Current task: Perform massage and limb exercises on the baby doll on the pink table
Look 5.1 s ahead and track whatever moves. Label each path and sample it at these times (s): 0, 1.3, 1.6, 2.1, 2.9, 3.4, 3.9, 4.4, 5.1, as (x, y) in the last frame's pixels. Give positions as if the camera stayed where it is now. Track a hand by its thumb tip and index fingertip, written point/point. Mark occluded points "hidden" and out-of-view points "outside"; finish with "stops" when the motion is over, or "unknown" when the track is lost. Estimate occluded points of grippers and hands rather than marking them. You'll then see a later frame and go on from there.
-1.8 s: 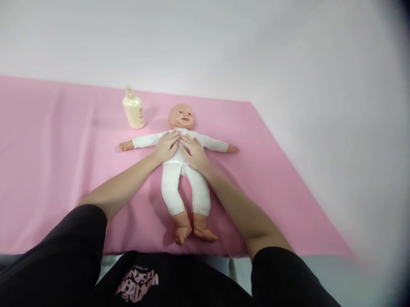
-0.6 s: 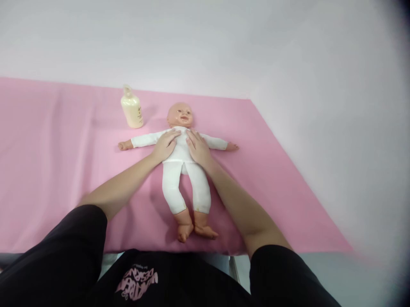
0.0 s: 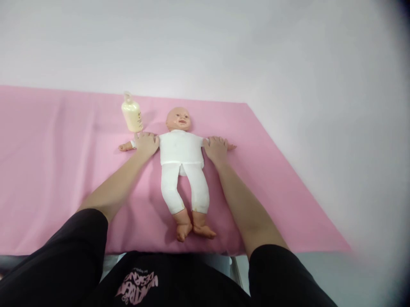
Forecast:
left hand: (157, 136)/(155, 137) (165, 139)/(163, 137) (173, 143)/(177, 136) (199, 185)/(209, 177) (205, 180)/(212, 175) (173, 141)/(171, 133) (162, 138)/(161, 136) (148, 136)/(149, 139) unknown
right hand: (206, 139)/(206, 140) (174, 154)/(170, 146) (191, 141)/(187, 133) (195, 138)/(192, 133) (194, 140)/(191, 134) (181, 148)/(175, 139) (202, 139)/(200, 136) (216, 139)/(213, 141) (222, 138)/(234, 132)

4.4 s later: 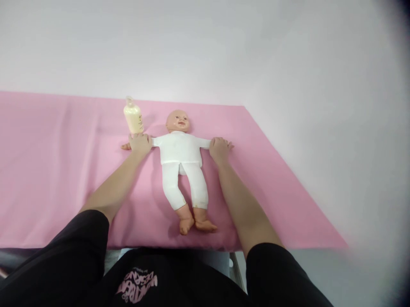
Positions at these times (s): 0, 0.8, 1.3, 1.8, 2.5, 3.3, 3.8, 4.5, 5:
right hand: (214, 140)/(211, 143) (220, 140)/(231, 133) (221, 135)/(227, 130) (207, 136)/(225, 122) (201, 139)/(209, 126) (196, 142)/(193, 131) (198, 139)/(205, 124) (199, 139)/(202, 127) (201, 138)/(207, 124)

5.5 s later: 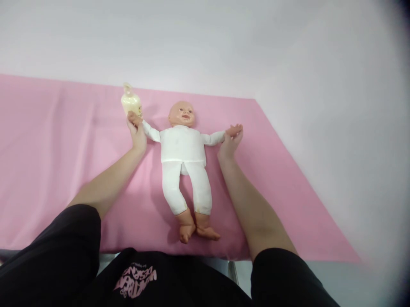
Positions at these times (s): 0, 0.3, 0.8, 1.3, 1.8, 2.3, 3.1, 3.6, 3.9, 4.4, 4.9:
left hand: (141, 120)/(131, 111) (167, 135)/(166, 119) (161, 130)/(157, 114) (148, 122)/(138, 109) (170, 137)/(178, 131) (136, 122)/(128, 115) (167, 134)/(168, 122) (137, 121)/(132, 113) (164, 132)/(163, 119) (141, 120)/(133, 112) (141, 121)/(135, 112)
right hand: (225, 133)/(239, 124) (202, 139)/(201, 125) (206, 135)/(212, 120) (224, 132)/(237, 121) (197, 141)/(189, 130) (227, 132)/(236, 121) (200, 138)/(196, 126) unknown

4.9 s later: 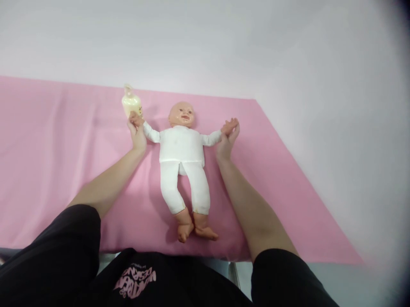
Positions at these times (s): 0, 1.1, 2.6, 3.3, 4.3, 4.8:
right hand: (223, 132)/(235, 120) (226, 134)/(235, 126) (198, 139)/(196, 126) (228, 132)/(238, 123) (228, 132)/(235, 125) (196, 141)/(193, 129)

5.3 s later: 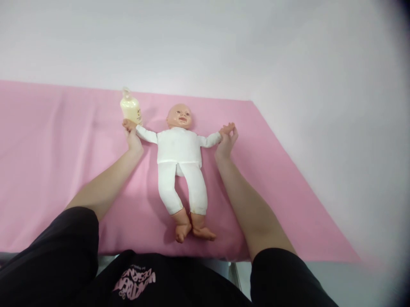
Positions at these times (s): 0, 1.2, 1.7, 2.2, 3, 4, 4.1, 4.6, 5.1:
left hand: (135, 123)/(134, 115) (132, 126)/(130, 120) (161, 134)/(160, 122) (138, 122)/(133, 116) (167, 140)/(168, 128) (138, 123)/(137, 118) (133, 124)/(133, 119) (131, 125)/(130, 122) unknown
right hand: (223, 132)/(231, 124) (226, 133)/(231, 127) (195, 141)/(196, 128) (219, 131)/(228, 121) (191, 143)/(187, 132) (224, 136)/(227, 131) (225, 136)/(227, 131) (227, 136)/(228, 132) (219, 132)/(229, 122)

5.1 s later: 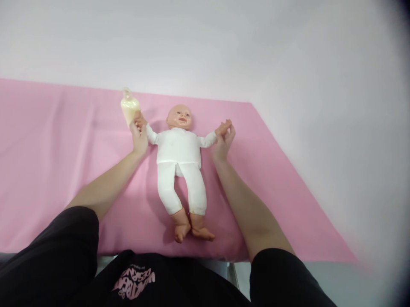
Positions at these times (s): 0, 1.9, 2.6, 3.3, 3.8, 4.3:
right hand: (218, 133)/(229, 123) (202, 137)/(204, 123) (223, 132)/(229, 124) (194, 142)/(189, 131) (221, 132)/(228, 122) (214, 133)/(221, 120)

